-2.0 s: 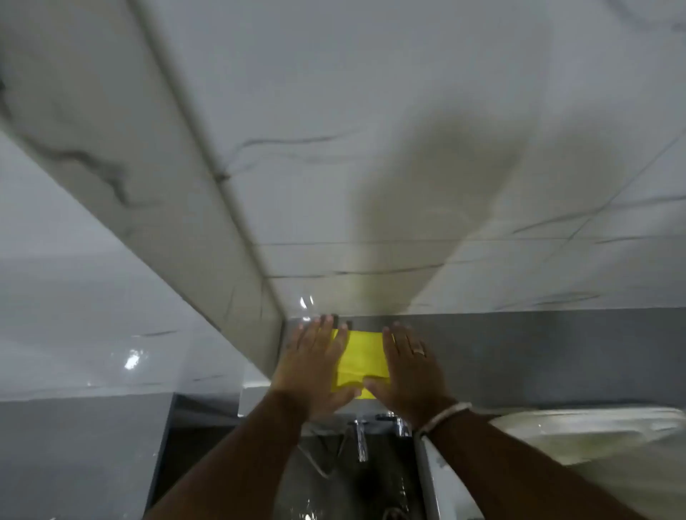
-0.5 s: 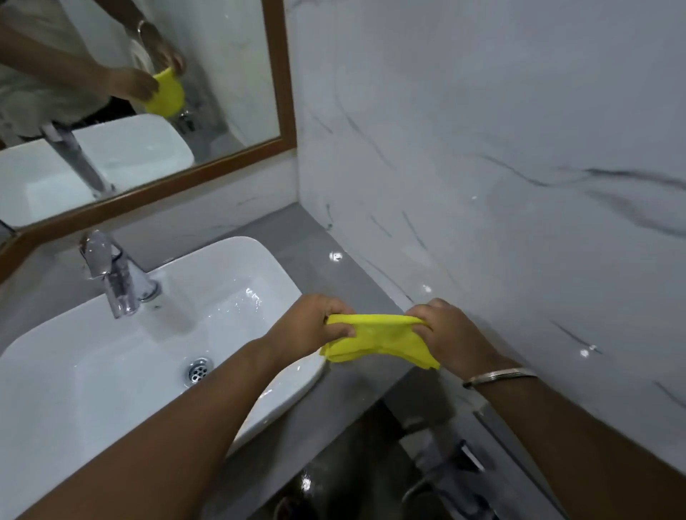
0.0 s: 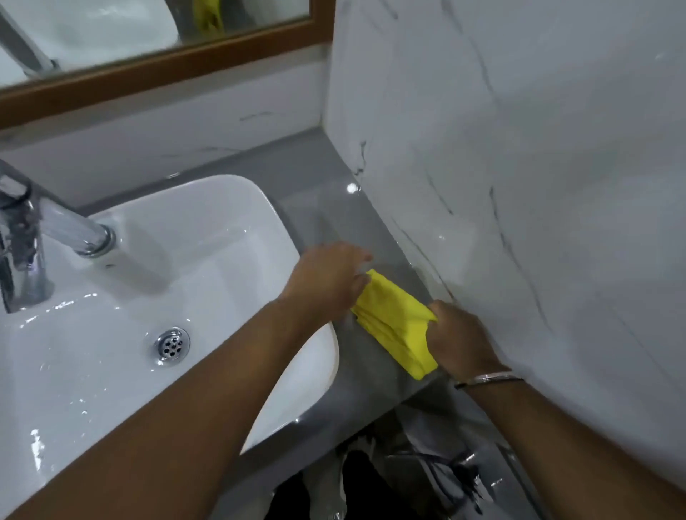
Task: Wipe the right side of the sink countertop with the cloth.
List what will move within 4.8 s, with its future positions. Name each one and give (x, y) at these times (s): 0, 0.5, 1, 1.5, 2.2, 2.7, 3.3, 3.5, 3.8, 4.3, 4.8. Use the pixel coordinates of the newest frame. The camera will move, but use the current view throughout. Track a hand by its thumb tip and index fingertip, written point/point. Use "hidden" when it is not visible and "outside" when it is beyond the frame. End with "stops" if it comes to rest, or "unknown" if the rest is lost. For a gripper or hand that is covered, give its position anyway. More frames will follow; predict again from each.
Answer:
yellow cloth: (394, 322) (394, 307) (371, 311) (362, 305) (385, 295) (370, 300) (377, 324) (380, 297) (368, 291) (378, 328) (373, 311)
left hand: (364, 267)/(361, 261) (350, 359)/(329, 280) (346, 362)/(330, 279) (346, 363)/(331, 278) (347, 361)/(333, 279) (348, 361)/(338, 279) (353, 372)/(354, 277) (345, 379)/(359, 280) (346, 379)/(359, 280) (347, 380)/(352, 277) (347, 375)/(349, 275)
right hand: (433, 322)/(430, 309) (379, 306)/(385, 277) (346, 332)/(331, 301) (339, 313)/(331, 282) (367, 294)/(374, 264) (345, 314)/(350, 284) (349, 333)/(344, 299) (352, 293)/(354, 259) (334, 307)/(327, 278) (350, 341)/(340, 308) (339, 323)/(327, 295)

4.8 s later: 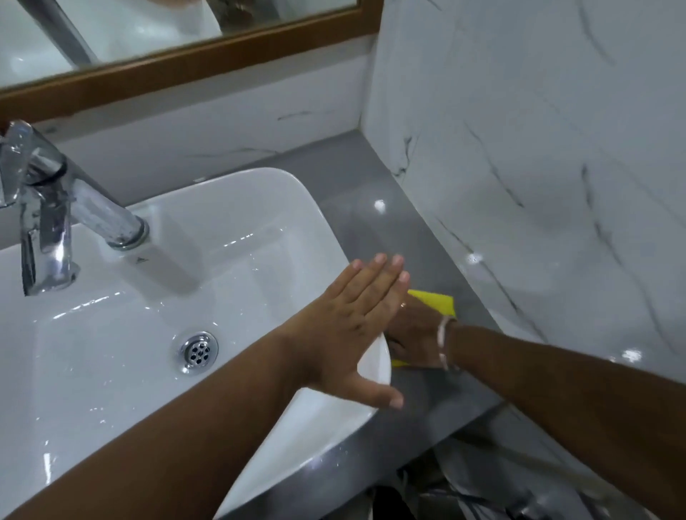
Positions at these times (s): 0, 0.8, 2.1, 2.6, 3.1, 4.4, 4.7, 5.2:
yellow cloth: (418, 322) (411, 414) (303, 478) outside outside outside outside outside
left hand: (402, 390)/(402, 272) (382, 396)/(344, 313) outside outside outside outside outside outside
right hand: (380, 334)/(365, 302) (385, 432)/(384, 383) (269, 497)/(293, 448) outside/(190, 493) outside/(185, 519) outside outside outside/(2, 510)

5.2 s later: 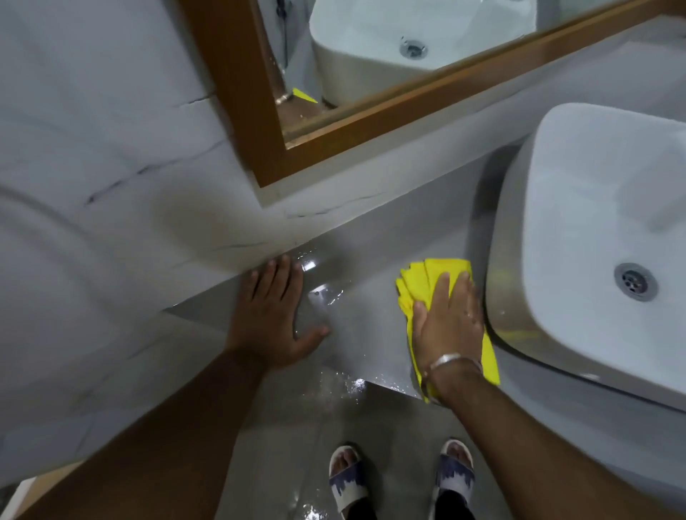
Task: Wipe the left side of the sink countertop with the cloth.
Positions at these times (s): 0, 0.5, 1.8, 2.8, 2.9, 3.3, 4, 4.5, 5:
yellow cloth: (444, 316) (419, 332) (393, 343) (388, 299) (352, 299) (328, 321) (228, 323) (204, 320) (235, 318)
left hand: (323, 328)/(294, 274) (312, 347)/(286, 280) (295, 350)/(275, 280) (297, 348)/(275, 277) (289, 343)/(256, 286) (304, 333)/(268, 306) (263, 336)/(242, 294) (238, 337)/(229, 301) (266, 328)/(266, 290)
right hand: (418, 304)/(444, 283) (401, 332)/(405, 294) (372, 363)/(371, 318) (363, 296)/(368, 256) (322, 306)/(328, 262) (388, 310)/(394, 275) (399, 306)/(398, 279) stops

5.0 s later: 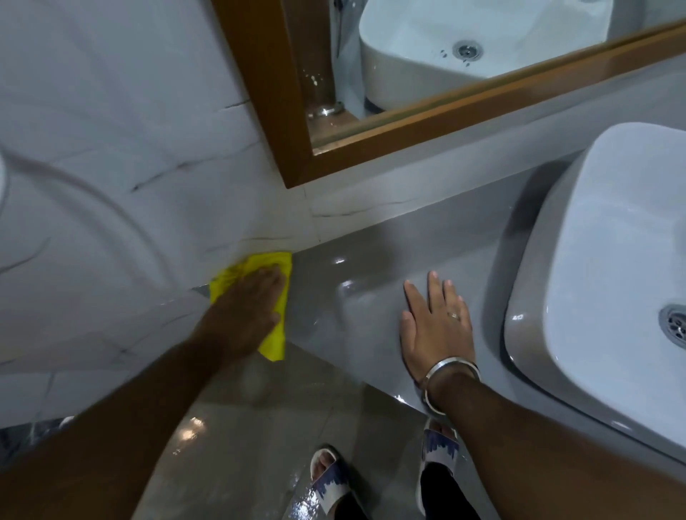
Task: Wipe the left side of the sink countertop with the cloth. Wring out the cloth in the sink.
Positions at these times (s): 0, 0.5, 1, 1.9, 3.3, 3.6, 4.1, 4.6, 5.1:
yellow cloth: (255, 298) (399, 298) (422, 275) (406, 340) (390, 367) (394, 380) (564, 397) outside outside
left hand: (281, 311)/(286, 276) (441, 306)/(424, 275) (309, 310)/(304, 276) (306, 313)/(301, 277) (372, 398)/(374, 321) (358, 406)/(370, 363) (545, 387)/(559, 359) outside outside
right hand: (406, 312)/(412, 283) (472, 303)/(475, 270) (400, 254)/(435, 233) (390, 336)/(389, 299) (392, 427)/(421, 340) (416, 408)/(419, 381) (600, 423)/(610, 393) outside outside

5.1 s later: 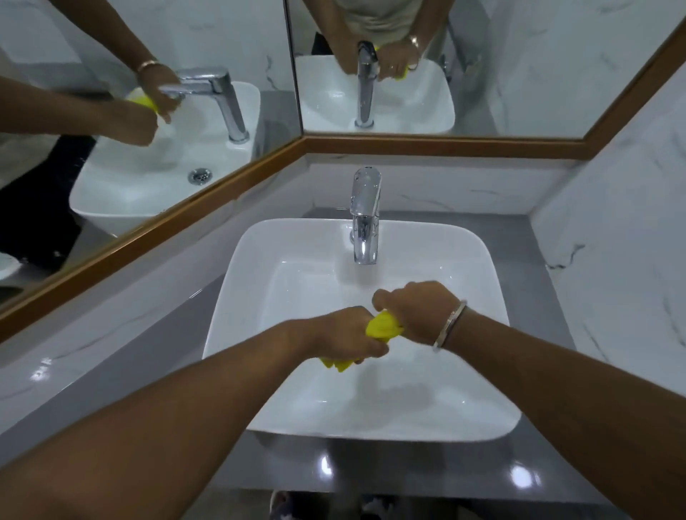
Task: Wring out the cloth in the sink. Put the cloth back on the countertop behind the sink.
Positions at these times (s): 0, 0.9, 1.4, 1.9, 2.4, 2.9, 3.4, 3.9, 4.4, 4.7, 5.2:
yellow cloth: (379, 327) (361, 332) (392, 332) (378, 343) (339, 324) (347, 362) (352, 340) (350, 343) (376, 353) (452, 375) (611, 519)
left hand: (378, 352)/(365, 353) (347, 324)/(338, 322) (422, 344)/(399, 347) (376, 366)/(363, 360) (315, 347)/(320, 276) (324, 337)/(321, 342) (375, 364)/(347, 367) (344, 365)/(324, 365) (364, 381)/(356, 334) (428, 363)/(413, 357) outside/(559, 486)
right hand: (387, 327)/(383, 310) (366, 360)/(380, 356) (411, 312)/(408, 307) (388, 345)/(388, 325) (353, 350)/(339, 346) (342, 382)/(358, 381) (347, 325)/(354, 326) (357, 343)/(360, 330) (383, 362)/(393, 341) (485, 400)/(485, 388) outside

